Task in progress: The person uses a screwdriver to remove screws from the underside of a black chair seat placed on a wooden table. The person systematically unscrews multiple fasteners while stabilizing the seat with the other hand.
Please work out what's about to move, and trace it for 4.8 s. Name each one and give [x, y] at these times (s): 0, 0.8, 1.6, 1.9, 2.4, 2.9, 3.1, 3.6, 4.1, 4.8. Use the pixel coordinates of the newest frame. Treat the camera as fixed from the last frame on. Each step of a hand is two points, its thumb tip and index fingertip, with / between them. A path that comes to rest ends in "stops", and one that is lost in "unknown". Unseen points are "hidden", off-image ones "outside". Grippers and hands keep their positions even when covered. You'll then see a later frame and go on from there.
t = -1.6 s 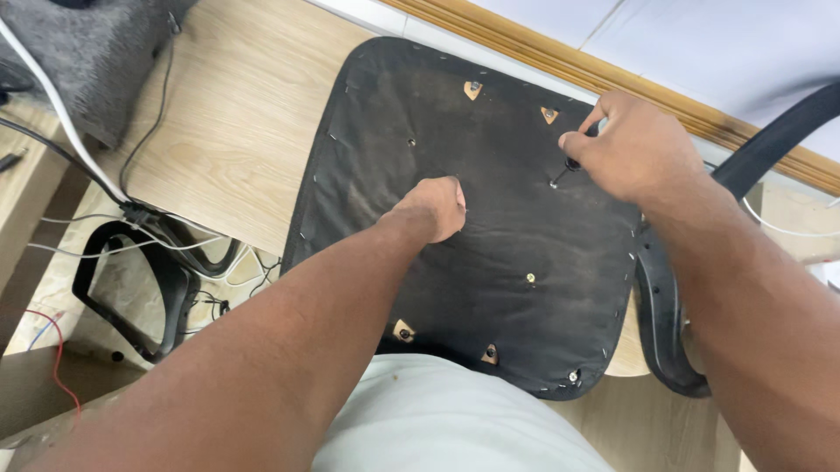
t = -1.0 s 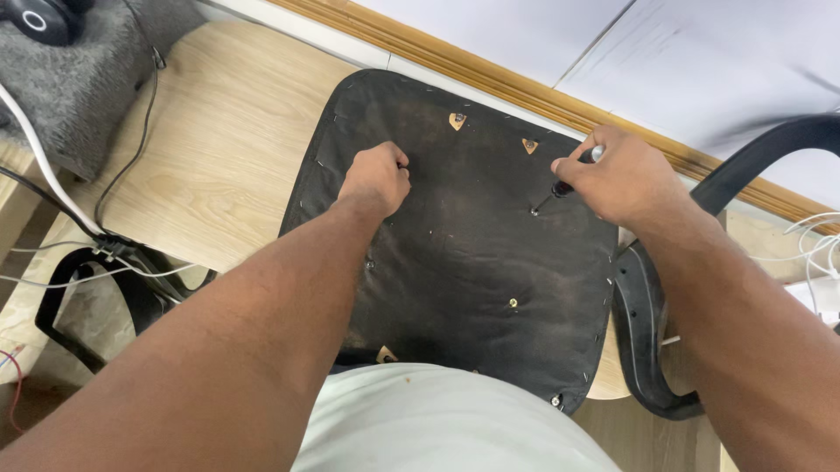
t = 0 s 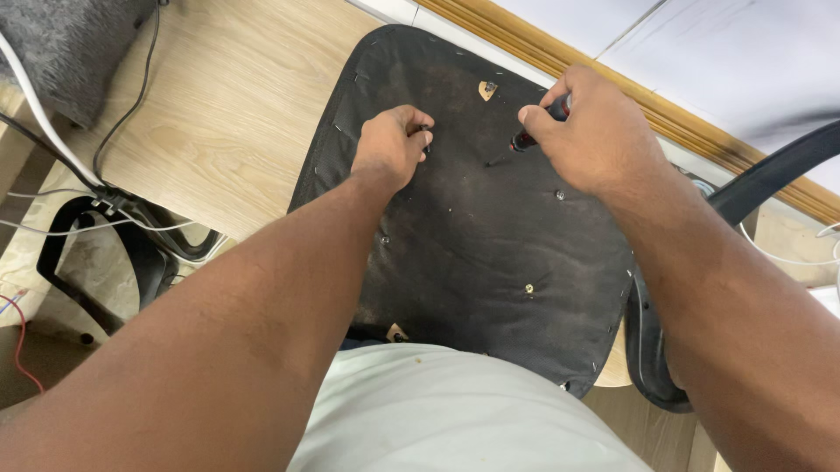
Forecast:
left hand: [427, 137]/[427, 127] [415, 132]/[419, 120] [426, 139]/[432, 123] [413, 150]/[430, 123] [417, 142]/[430, 133] [427, 142]/[414, 139] [419, 141]/[419, 137] [417, 144]/[417, 139] stops

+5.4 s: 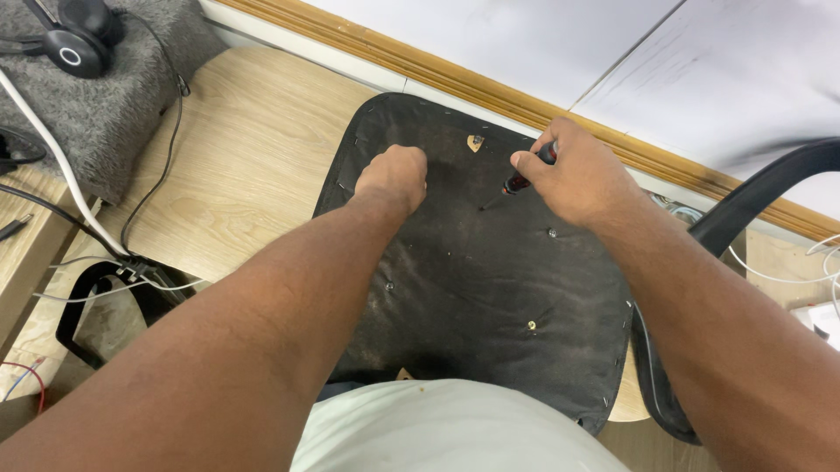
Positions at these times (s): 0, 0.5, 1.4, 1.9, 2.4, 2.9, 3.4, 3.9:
black and red screwdriver: [516, 184] [514, 184] [472, 156] [468, 157] [465, 154] [466, 153] [457, 142] [464, 150]
right hand: [515, 159]/[543, 159] [514, 163]/[543, 159] [475, 138]/[506, 135] [469, 144]/[497, 136] [462, 135]/[501, 128] [465, 134]/[501, 131] [484, 131]/[459, 108] [475, 130]/[493, 123]

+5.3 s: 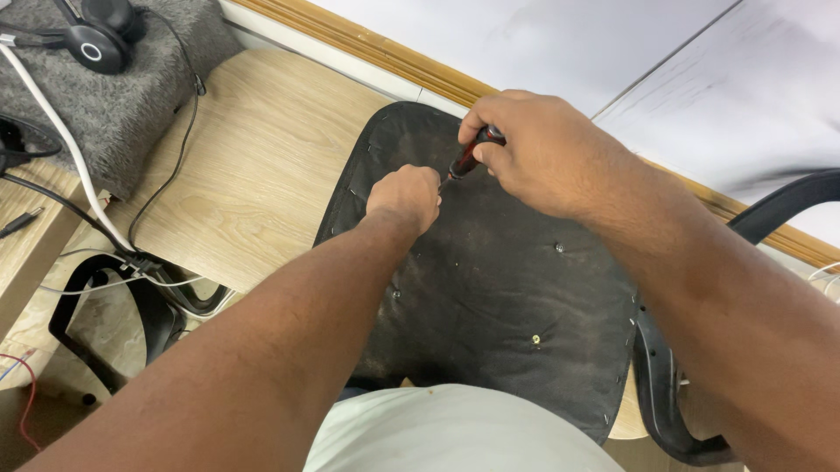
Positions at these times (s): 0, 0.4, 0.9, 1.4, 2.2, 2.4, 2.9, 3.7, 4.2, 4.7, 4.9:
left hand: [437, 200]/[429, 195] [438, 211]/[434, 186] [431, 241]/[421, 179] [432, 244]/[423, 191] [427, 249]/[421, 194] [427, 248]/[421, 195] [426, 247]/[420, 194] [410, 235]/[418, 208] [415, 227]/[422, 192] stops
right hand: [479, 148]/[471, 139] [488, 125]/[512, 129] [493, 134]/[517, 128] [480, 144]/[471, 120] [493, 153]/[501, 147] [493, 137]/[513, 157] [495, 129]/[520, 142] [492, 141]/[517, 139] [480, 137]/[517, 137] [480, 148]/[483, 127] [474, 135]/[504, 121]

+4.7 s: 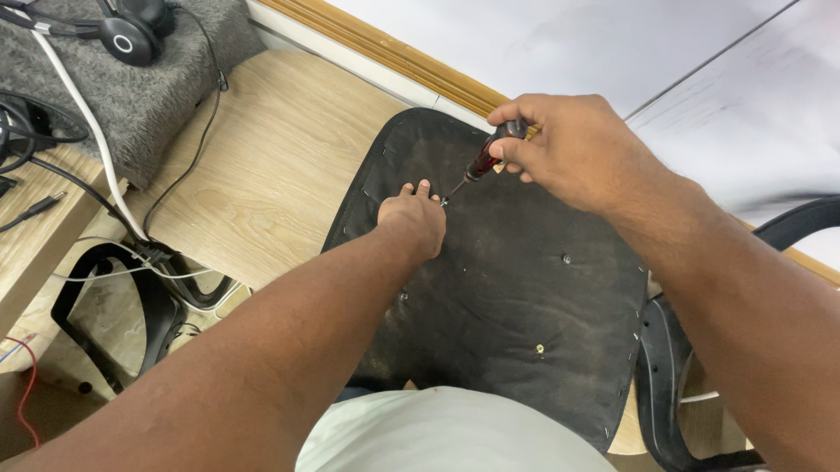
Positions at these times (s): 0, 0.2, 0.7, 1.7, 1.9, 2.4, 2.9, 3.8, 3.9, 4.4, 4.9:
black and red screwdriver: [482, 163] [486, 164] [484, 169] [488, 165] [489, 164] [538, 172] [557, 213] [542, 206] stops
left hand: [425, 230]/[434, 194] [425, 231]/[433, 194] [419, 231]/[433, 195] [449, 206]/[437, 197] [443, 207]/[433, 198] [436, 195]/[437, 198] [438, 208]/[437, 205] stops
right hand: [495, 151]/[498, 130] [490, 138]/[519, 125] [495, 151]/[526, 138] [507, 150]/[527, 129] [501, 159]/[507, 131] [548, 138]/[579, 136] [576, 198]/[598, 215] [546, 192]/[570, 200] stops

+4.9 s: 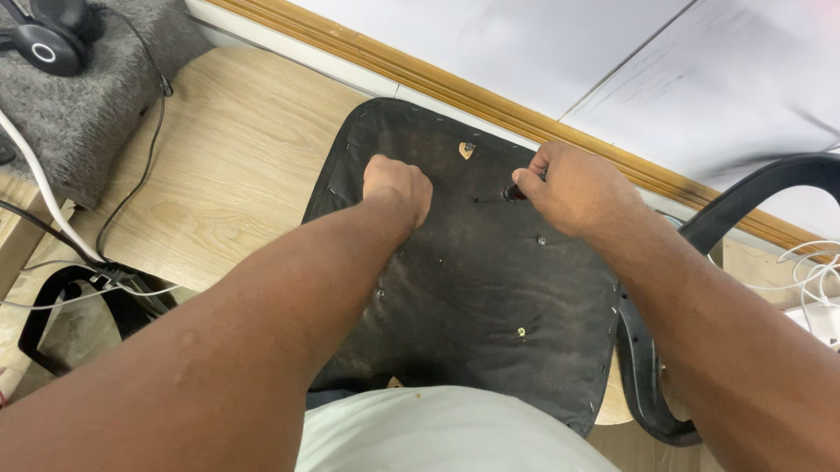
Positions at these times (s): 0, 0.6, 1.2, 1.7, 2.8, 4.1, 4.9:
black and red screwdriver: [514, 193] [514, 191] [517, 193] [516, 193] [514, 191] [467, 176] [463, 178]
right hand: [518, 178]/[541, 186] [521, 180]/[541, 188] [523, 183]/[543, 187] [524, 182]/[544, 184] [524, 182]/[543, 180] [477, 164]/[494, 168] [473, 158]/[490, 165]

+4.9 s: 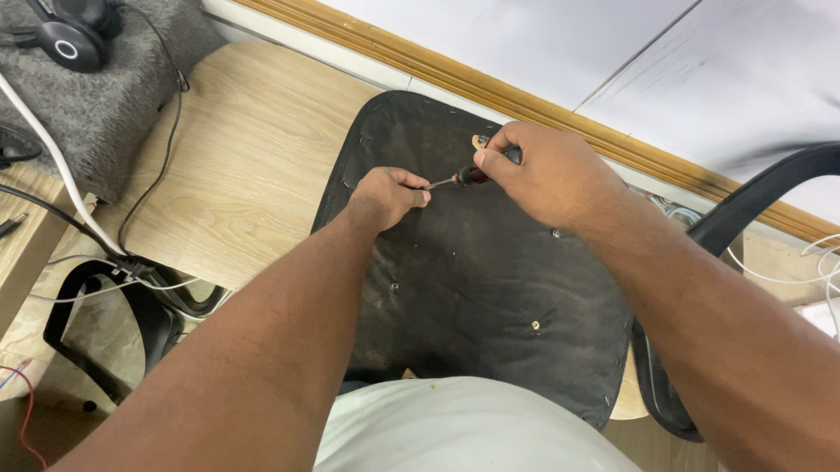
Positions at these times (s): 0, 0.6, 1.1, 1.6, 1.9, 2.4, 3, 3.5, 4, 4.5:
black and red screwdriver: [470, 176] [476, 178] [482, 180] [485, 186] [480, 181] [467, 155] [463, 158] [470, 160] [460, 159] [463, 163]
right hand: [480, 156]/[497, 162] [490, 162]/[506, 171] [495, 161]/[511, 173] [498, 169]/[513, 180] [490, 169]/[508, 168] [478, 130]/[517, 121] [476, 159]/[466, 127] [485, 149]/[525, 138] [491, 163]/[486, 128] [474, 145]/[502, 129]

